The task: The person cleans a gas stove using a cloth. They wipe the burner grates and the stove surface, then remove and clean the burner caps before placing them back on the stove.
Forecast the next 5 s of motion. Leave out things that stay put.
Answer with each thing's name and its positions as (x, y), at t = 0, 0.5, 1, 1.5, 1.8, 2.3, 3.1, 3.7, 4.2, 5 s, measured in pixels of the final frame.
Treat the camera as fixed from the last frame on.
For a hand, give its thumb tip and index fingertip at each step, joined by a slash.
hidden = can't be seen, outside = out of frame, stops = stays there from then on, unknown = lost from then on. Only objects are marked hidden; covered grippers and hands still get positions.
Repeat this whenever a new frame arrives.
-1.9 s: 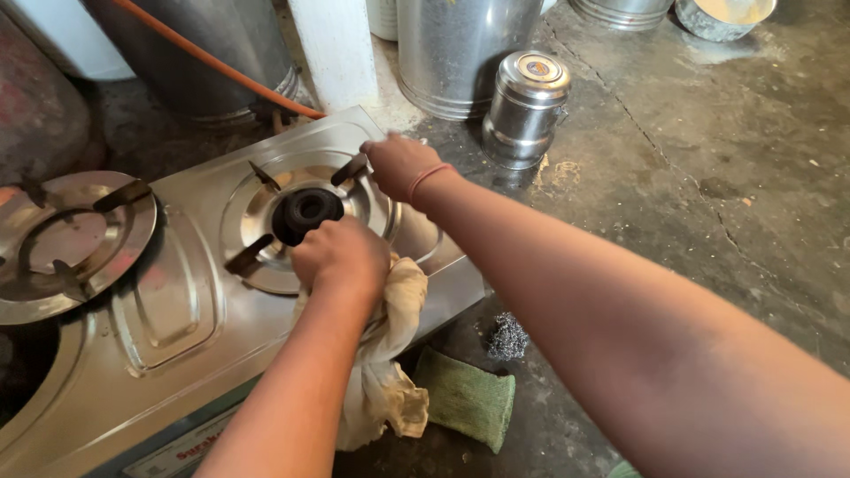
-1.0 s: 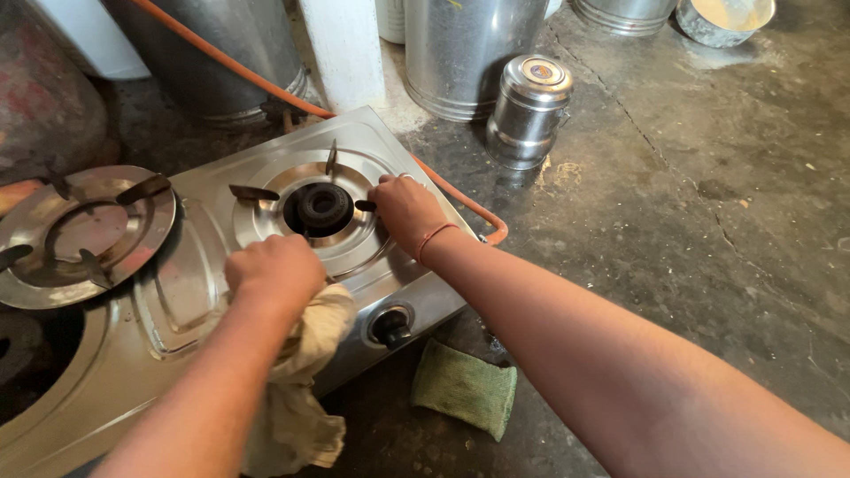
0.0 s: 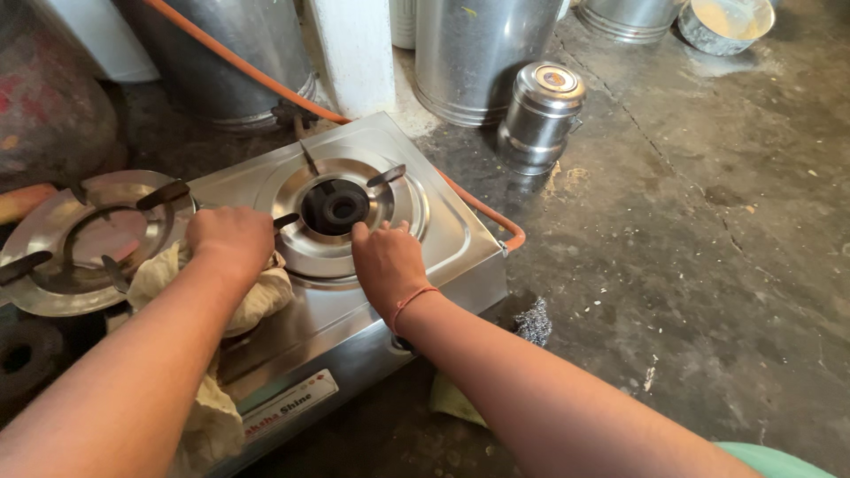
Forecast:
beige cloth: (236, 312) (231, 306) (287, 348) (325, 351) (268, 286) (274, 296) (263, 303) (320, 321) (334, 343) (345, 329)
left hand: (251, 235)/(250, 240) (253, 230)/(251, 232) (292, 276)/(286, 271) (310, 237)/(290, 230) (276, 201)/(275, 198) (274, 222)/(274, 227) (265, 222)/(267, 221) (306, 249)/(307, 246) (318, 268)/(315, 265) (335, 254)/(325, 249)
right hand: (371, 242)/(371, 247) (368, 255)/(369, 251) (391, 224)/(385, 221) (362, 229)/(392, 217) (359, 263)/(361, 266) (382, 247)/(379, 244) (371, 251)/(365, 246) (403, 216)/(393, 218) (404, 215)/(393, 218) (413, 209)/(391, 201)

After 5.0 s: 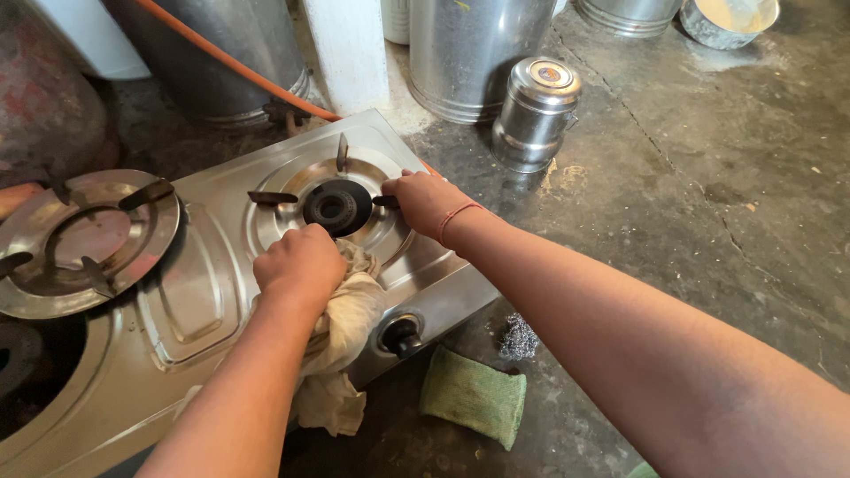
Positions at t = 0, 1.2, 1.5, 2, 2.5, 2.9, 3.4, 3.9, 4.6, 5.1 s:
beige cloth: (339, 332) (279, 314) (273, 330) (280, 302) (312, 309) (351, 309) (364, 320) (302, 334) (328, 345) (319, 345)
left hand: (328, 255)/(318, 250) (292, 233)/(275, 179) (287, 245)/(274, 231) (272, 208)/(271, 216) (289, 239)/(292, 243) (315, 237)/(315, 242) (345, 223)/(327, 224) (312, 249)/(285, 235) (332, 247)/(312, 255) (303, 248)/(297, 249)
right hand: (408, 208)/(387, 201) (345, 265)/(353, 250) (354, 258)/(364, 248) (352, 266)/(360, 256) (372, 224)/(383, 235) (406, 222)/(394, 213) (400, 197)/(389, 176) (390, 196)/(375, 194) (400, 194)/(388, 194) (391, 202)/(384, 198)

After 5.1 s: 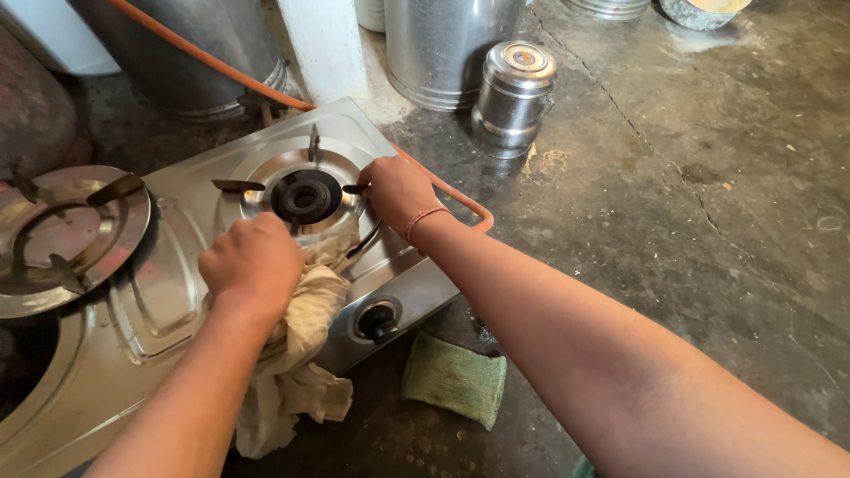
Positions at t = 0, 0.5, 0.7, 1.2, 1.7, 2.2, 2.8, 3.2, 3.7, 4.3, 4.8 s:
beige cloth: (299, 339) (286, 332) (289, 348) (284, 360) (214, 327) (115, 351) (121, 370) (141, 383) outside outside outside
round steel burner grate: (58, 239) (58, 239) (58, 239) (58, 239) (58, 239) (54, 231) (118, 216) (149, 222) (173, 232) stops
black ring-shaped burner cap: outside outside outside outside outside outside outside outside outside (16, 326) (3, 293)
left hand: (279, 242)/(273, 243) (260, 247)/(254, 246) (265, 266)/(259, 262) (259, 262)/(256, 262) (163, 217)/(150, 232) (72, 289)/(50, 266) (60, 311)/(60, 288) (91, 316)/(90, 284) outside outside outside
right hand: (369, 193)/(361, 189) (370, 199)/(369, 204) (370, 197)/(367, 201) (352, 203)/(350, 176) (230, 204)/(232, 207) (113, 247)/(106, 271) (139, 274)/(141, 254) (177, 280)/(181, 254) (26, 349)/(32, 294) (30, 346)/(37, 285) (7, 304)/(0, 300)

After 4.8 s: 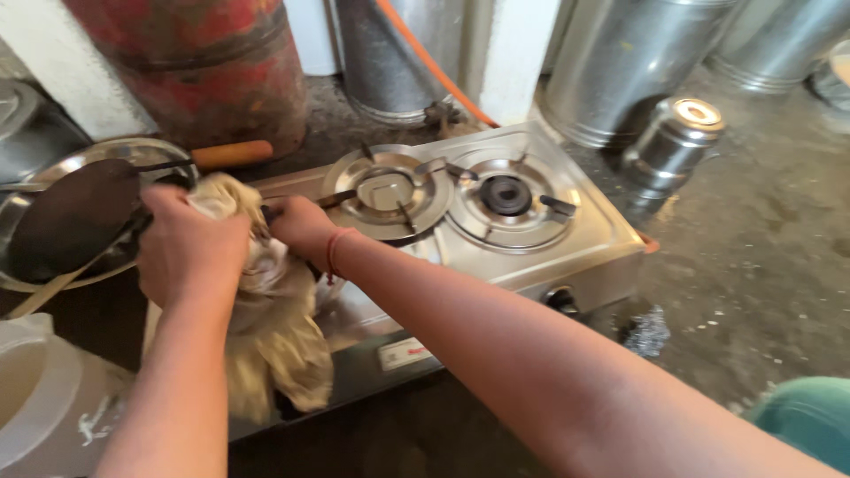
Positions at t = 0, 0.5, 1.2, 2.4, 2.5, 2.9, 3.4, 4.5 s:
beige cloth: (272, 305) (354, 215) (386, 231) (365, 221) (354, 222) (354, 207) (362, 207) (345, 195)
black ring-shaped burner cap: (268, 219) (377, 155) (417, 145) (392, 134) (410, 147) (381, 128) (397, 146) (404, 135)
left hand: (243, 215)/(183, 206) (348, 154)/(330, 129) (378, 167)/(367, 153) (360, 156)/(344, 148) (354, 163)/(337, 152) (347, 149)/(334, 140) (361, 154)/(346, 137) (312, 148)/(288, 151)
right hand: (267, 228)/(257, 225) (356, 177)/(347, 160) (398, 155)/(393, 158) (397, 162)/(406, 140) (394, 159)/(398, 127) (386, 152)/(398, 125) (384, 159)/(392, 130) (421, 114)/(393, 127)

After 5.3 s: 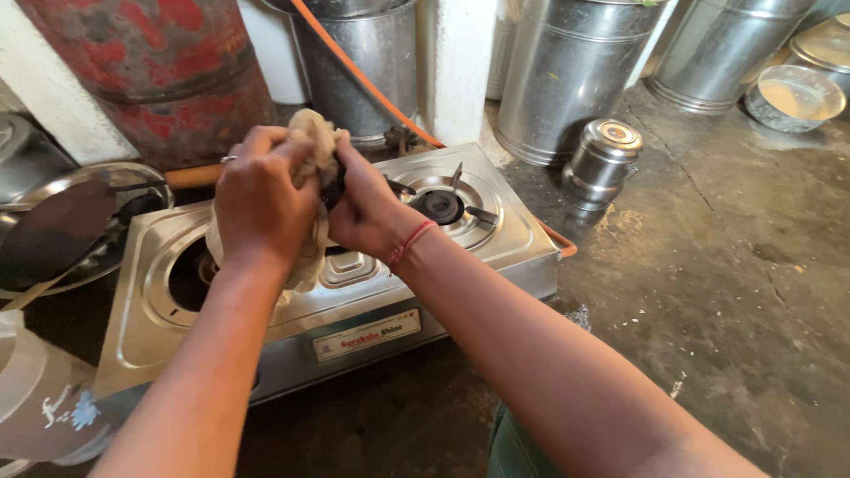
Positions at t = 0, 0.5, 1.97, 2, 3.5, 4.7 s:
beige cloth: (308, 199) (310, 188) (352, 229) (351, 223) (342, 208) (338, 240)
black ring-shaped burner cap: (335, 179) (330, 186) (343, 136) (342, 134) (360, 146) (348, 154)
left hand: (311, 170)/(313, 143) (313, 161)/(313, 142) (333, 145)/(326, 136) (330, 140)/(325, 131) (319, 163)/(319, 146) (311, 149)/(304, 152)
right hand: (340, 133)/(299, 144) (321, 140)/(290, 140) (354, 124)/(323, 112) (353, 127)/(323, 114) (391, 118)/(351, 103) (373, 123)/(353, 112)

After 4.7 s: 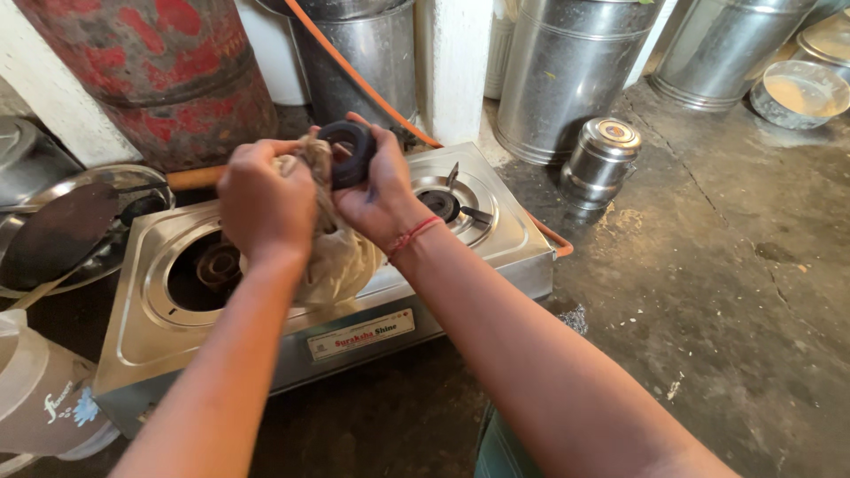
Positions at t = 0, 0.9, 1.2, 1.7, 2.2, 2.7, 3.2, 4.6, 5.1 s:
beige cloth: (329, 239) (357, 239) (355, 239) (338, 233) (348, 237) (347, 244) (354, 243) (331, 230) (338, 223)
black ring-shaped burner cap: (341, 153) (366, 145) (366, 144) (345, 141) (350, 142) (339, 161) (346, 157) (329, 146) (339, 146)
left hand: (302, 148)/(295, 151) (345, 175)/(343, 164) (329, 162)/(320, 155) (303, 138)/(287, 147) (309, 159)/(310, 149) (311, 159)/(304, 162) (322, 149)/(314, 144) (295, 138)/(277, 125) (314, 139)/(272, 121)
right hand: (366, 122)/(346, 111) (400, 118)/(363, 107) (391, 121)/(366, 107) (385, 109)/(354, 96) (376, 100)/(333, 95) (363, 104)/(306, 118) (356, 101)/(309, 125) (348, 106)/(307, 140) (364, 112)/(325, 142)

